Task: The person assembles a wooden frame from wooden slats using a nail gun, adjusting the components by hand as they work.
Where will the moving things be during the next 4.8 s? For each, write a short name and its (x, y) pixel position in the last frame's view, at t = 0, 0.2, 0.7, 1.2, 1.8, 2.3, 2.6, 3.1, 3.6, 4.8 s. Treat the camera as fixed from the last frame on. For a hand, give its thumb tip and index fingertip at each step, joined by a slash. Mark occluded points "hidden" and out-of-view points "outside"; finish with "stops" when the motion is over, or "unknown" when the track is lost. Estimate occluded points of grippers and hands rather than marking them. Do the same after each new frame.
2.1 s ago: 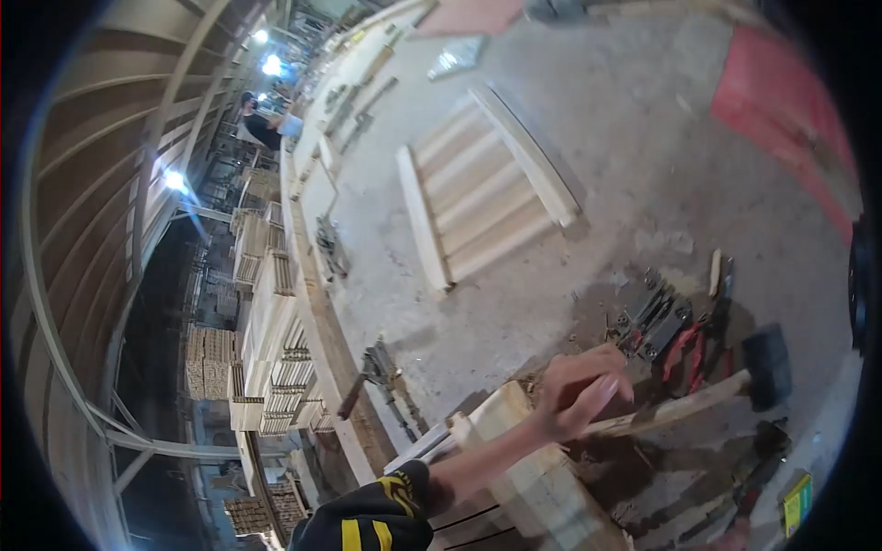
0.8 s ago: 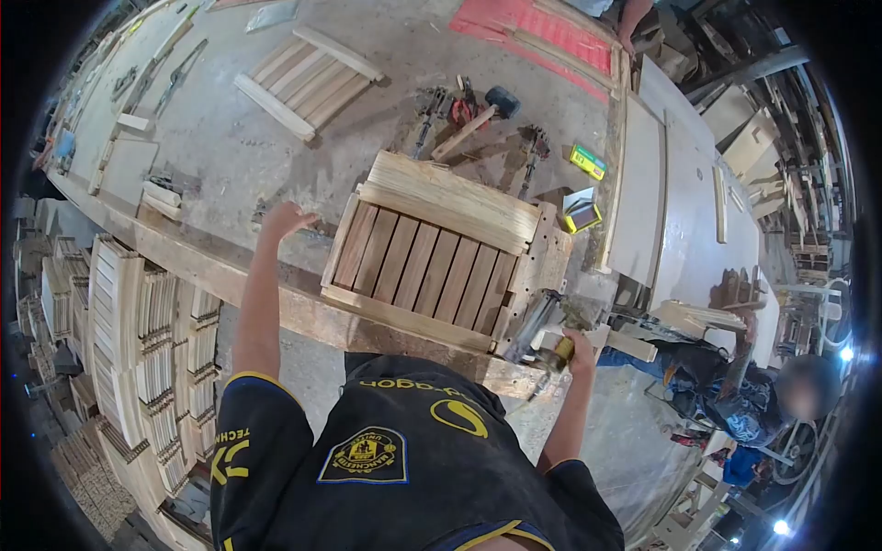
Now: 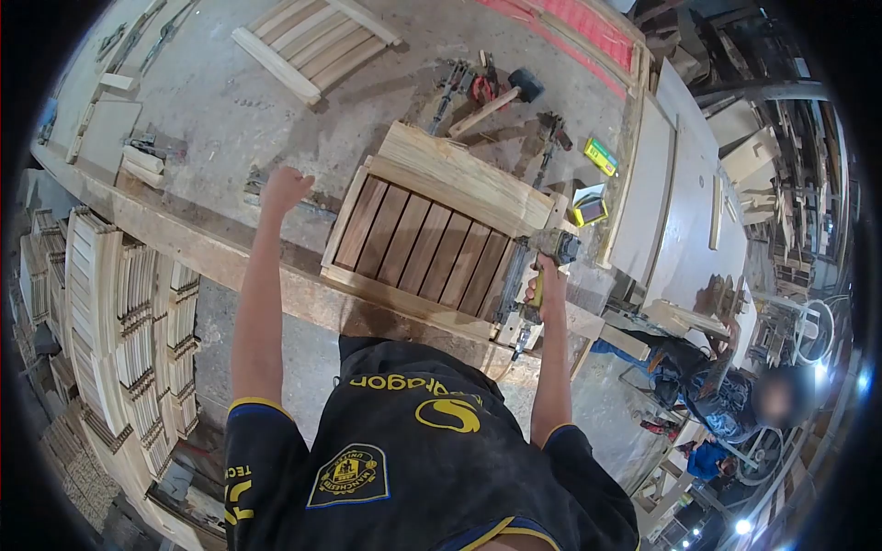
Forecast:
pneumatic nail gun: (535, 275) (532, 269) (499, 249) (438, 220) (397, 193) (395, 257) (331, 297) (334, 302) (380, 318) (463, 342)
left hand: (311, 181)/(298, 189) (310, 180)/(299, 188) (308, 178)/(302, 181) (295, 165)/(293, 169) stops
right hand: (541, 256)/(535, 268) (537, 252)/(530, 264) (502, 235)/(500, 250) (440, 206)/(445, 219) (397, 182)/(404, 192) (401, 274)/(412, 268) (352, 316)/(360, 293) (358, 327)/(368, 299) (398, 342)/(408, 308) (478, 365)/(483, 338)

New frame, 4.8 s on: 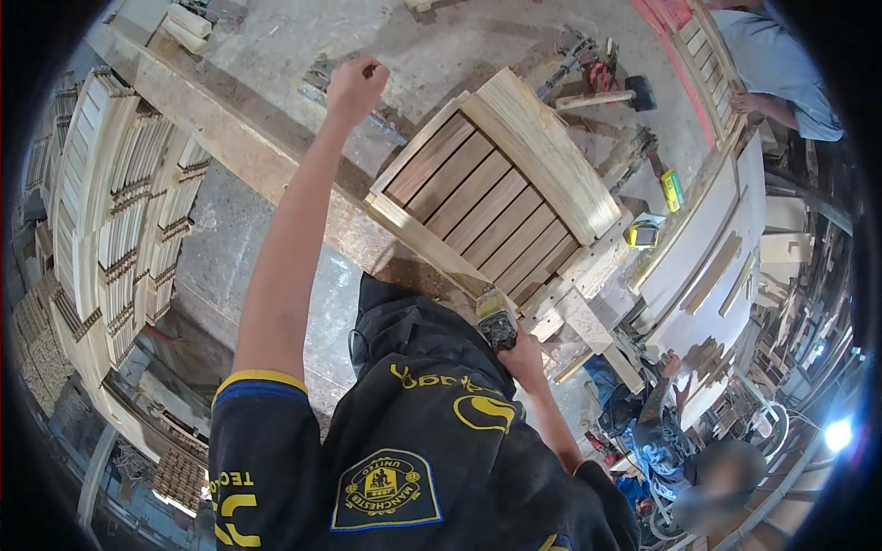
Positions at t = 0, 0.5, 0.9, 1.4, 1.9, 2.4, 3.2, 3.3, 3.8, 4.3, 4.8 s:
pneumatic nail gun: (496, 324) (506, 325) (499, 315) (521, 339) (524, 338) (557, 353) (574, 337) (576, 335) (586, 326) (586, 326) hidden
reddish slatted wooden panel: (478, 209) (478, 209) (478, 209) (478, 209) (478, 209) (478, 209) (478, 209) (478, 209) (476, 205) (489, 202) (508, 197)
metal toggle clamp: (342, 96) (342, 96) (343, 96) (343, 95) (343, 95) (342, 93) (320, 71) stops
metal toggle clamp with red handle: (568, 62) (568, 62) (568, 62) (568, 62) (568, 62) (568, 62) (532, 59) (577, 52) (556, 48) (556, 48) hidden
left hand: (384, 69)/(379, 72) (385, 65)/(376, 68) (383, 66)/(376, 68) (382, 68)/(379, 69) (381, 67)/(376, 68) (381, 69)/(378, 71) (573, 52)/(583, 80) (689, 14)/(700, 44) (425, 166)/(415, 145) (428, 189)/(417, 166) (425, 203)/(407, 172)
right hand: (500, 348)/(512, 322) (501, 347)/(516, 324) (497, 337)/(511, 314) (516, 360)/(527, 343) (514, 359)/(525, 350) (554, 356)/(556, 353) (734, 221)/(722, 198) (713, 232)/(694, 223) (573, 219)/(590, 215) (533, 274)/(558, 270) (553, 259)/(553, 253)

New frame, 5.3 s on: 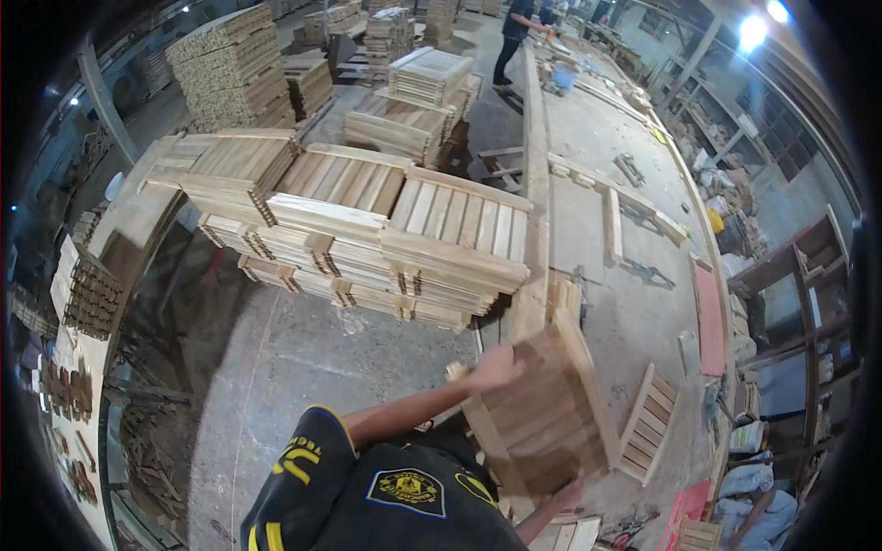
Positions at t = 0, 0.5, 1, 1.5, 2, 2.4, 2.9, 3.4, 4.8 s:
reddish slatted wooden panel: (537, 410) (420, 248) (360, 201) (347, 204) stops
left hand: (522, 364)/(506, 348) (352, 202)/(336, 198) (308, 165)/(297, 166) (298, 178)/(288, 175) (298, 177)/(287, 176) (299, 175)/(289, 173) (297, 175)/(287, 176) (299, 171)/(289, 175) (296, 172)/(292, 158)
right hand: (583, 469)/(577, 465) (493, 255)/(488, 258) (416, 184)/(413, 196) (384, 192)/(400, 192) (386, 197)/(400, 197) (386, 194)/(401, 194) (384, 190)/(396, 194) (382, 194)/(394, 201) (476, 233)/(500, 245)

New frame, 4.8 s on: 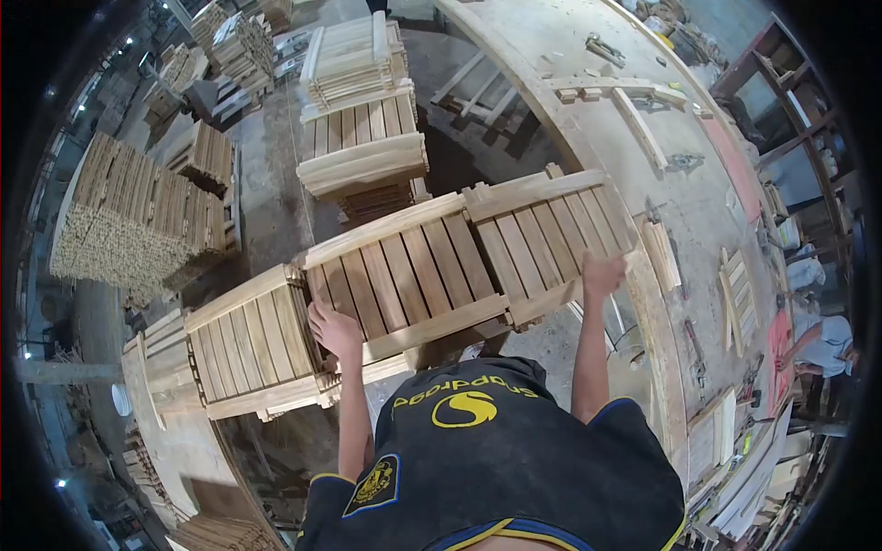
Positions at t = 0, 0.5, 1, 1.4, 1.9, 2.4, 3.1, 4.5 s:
pale slatted wooden panel: (554, 241) (562, 236) (568, 240) (579, 258) (597, 276) (614, 283) (594, 244) (589, 230)
left hand: (336, 314)/(315, 302) (542, 332)/(548, 295) (544, 315)/(556, 289) (542, 312)/(560, 291) (541, 316)/(561, 295) (580, 310)/(587, 285) (571, 184)/(562, 173) (580, 165)/(564, 183)
right hand: (590, 253)/(623, 257) (586, 267)/(607, 285) (587, 268)/(607, 285) (591, 360)/(588, 363) (548, 522)/(541, 524) (588, 502)/(584, 506) (625, 291)/(616, 295) (626, 254)/(620, 269)

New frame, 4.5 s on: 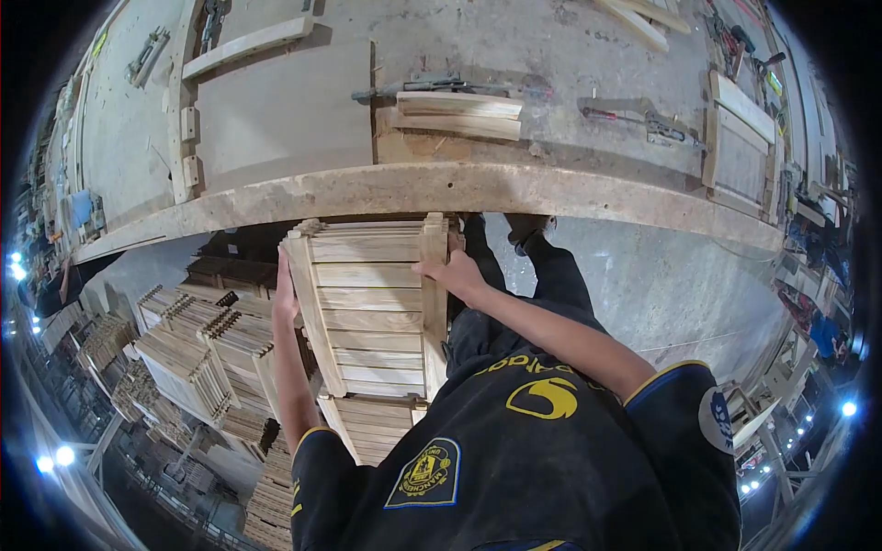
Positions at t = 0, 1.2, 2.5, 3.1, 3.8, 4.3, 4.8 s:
slatted wooden panel with dark rails: (655, 11) (655, 11) (655, 11) (655, 11) (655, 11) outside (758, 68)
left hand: (280, 250)/(305, 249) (278, 271)/(310, 276) (313, 267)/(295, 261) (533, 105)/(520, 88) (679, 231)/(669, 221) (707, 90)/(686, 67) (702, 58)/(668, 42)
right hand: (419, 268)/(439, 244) (421, 287)/(436, 268) (351, 250)/(386, 247) (631, 210)/(637, 197) (686, 45)/(687, 48) (677, 12)/(676, 19) (788, 141)/(780, 132)

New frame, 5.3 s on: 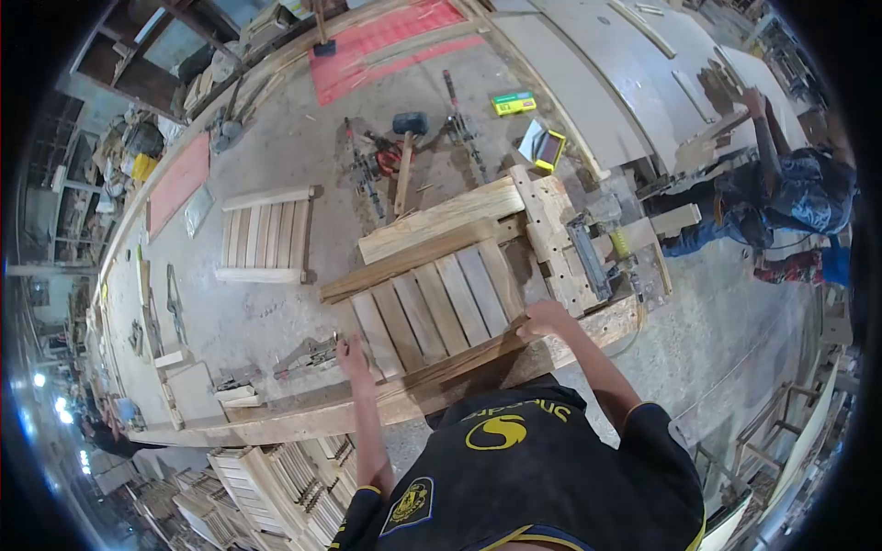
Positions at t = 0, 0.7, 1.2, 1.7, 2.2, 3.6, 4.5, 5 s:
slatted wooden panel with dark rails: (430, 306) (461, 301) (457, 301) (456, 303) (457, 302) (460, 297) stops
metal toggle clamp: (311, 357) (311, 357) (311, 357) (316, 355) (334, 360) (345, 348) hidden hidden
left hand: (353, 334)/(355, 335) (394, 347)/(379, 347) (391, 354)/(387, 346) (261, 362)/(271, 363) (310, 355)/(319, 367) (353, 343)/(352, 353) (330, 104)/(341, 115) (338, 159)/(348, 163)
right hand: (521, 337)/(528, 321) (505, 342)/(509, 326) (503, 337)/(511, 327) (506, 336)/(515, 324) (507, 334)/(519, 324) (514, 327)/(520, 323) (438, 67)/(436, 95) (441, 79)/(452, 105)

